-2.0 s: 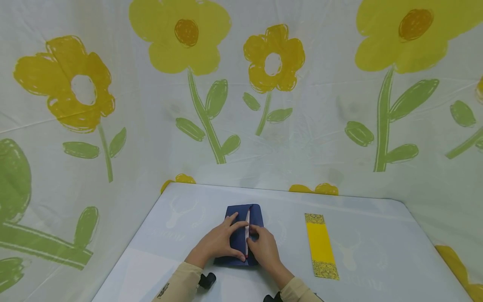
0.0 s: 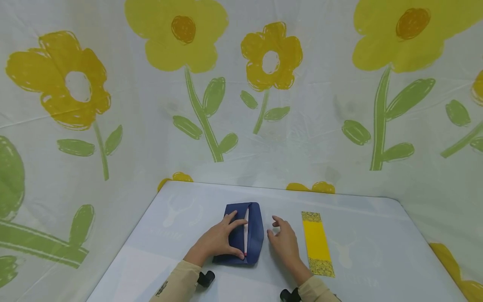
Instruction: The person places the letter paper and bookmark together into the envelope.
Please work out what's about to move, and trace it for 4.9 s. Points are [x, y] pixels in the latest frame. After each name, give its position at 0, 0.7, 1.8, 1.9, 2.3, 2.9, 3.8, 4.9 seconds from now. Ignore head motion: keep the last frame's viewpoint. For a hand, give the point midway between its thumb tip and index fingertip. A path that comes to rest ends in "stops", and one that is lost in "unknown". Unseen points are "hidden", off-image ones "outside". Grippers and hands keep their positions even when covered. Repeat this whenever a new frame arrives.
dark blue envelope: [239, 233] [240, 233] [242, 233] [242, 233] [244, 233] [245, 233] hidden [249, 234]
right hand: [269, 225] [275, 224] [287, 226] [289, 226] [294, 226] [300, 228] [308, 230] [315, 233]

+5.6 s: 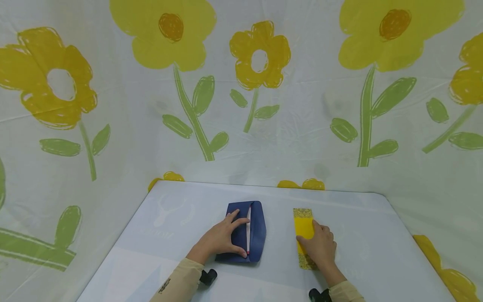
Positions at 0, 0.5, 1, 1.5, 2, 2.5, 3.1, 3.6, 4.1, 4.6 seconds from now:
yellow bookmark with patterned ends: [305, 237] [306, 238] [306, 238] [306, 238] [305, 237] [305, 234] [305, 233] [304, 232] [300, 231] [296, 230]
right hand: [306, 231] [308, 230] [308, 230] [310, 229] [312, 227] [312, 224] [313, 223] [311, 221] [307, 221] [302, 220]

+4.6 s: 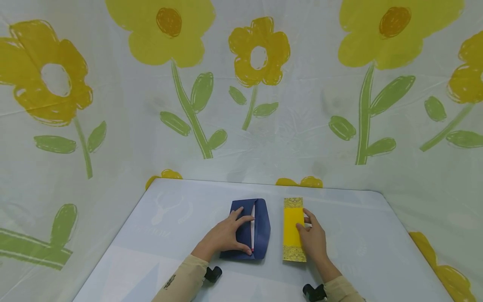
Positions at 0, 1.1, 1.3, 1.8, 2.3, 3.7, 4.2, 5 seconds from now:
yellow bookmark with patterned ends: [294, 228] [284, 226] [281, 227] [276, 226] [272, 227] [268, 227] stops
right hand: [301, 218] [291, 216] [288, 216] [283, 215] [279, 216] [274, 218] [272, 218] [269, 218]

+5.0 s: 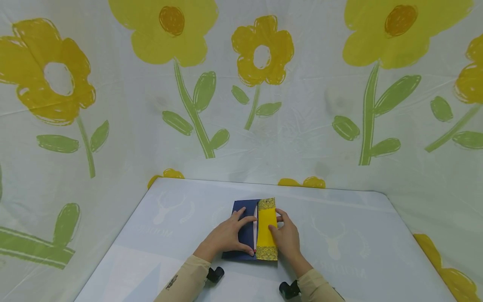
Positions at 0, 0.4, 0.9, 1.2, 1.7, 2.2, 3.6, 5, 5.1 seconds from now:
right hand: [272, 218] [271, 219] [270, 219] [269, 220] [270, 220] [270, 220] [265, 220] [261, 221] [261, 221]

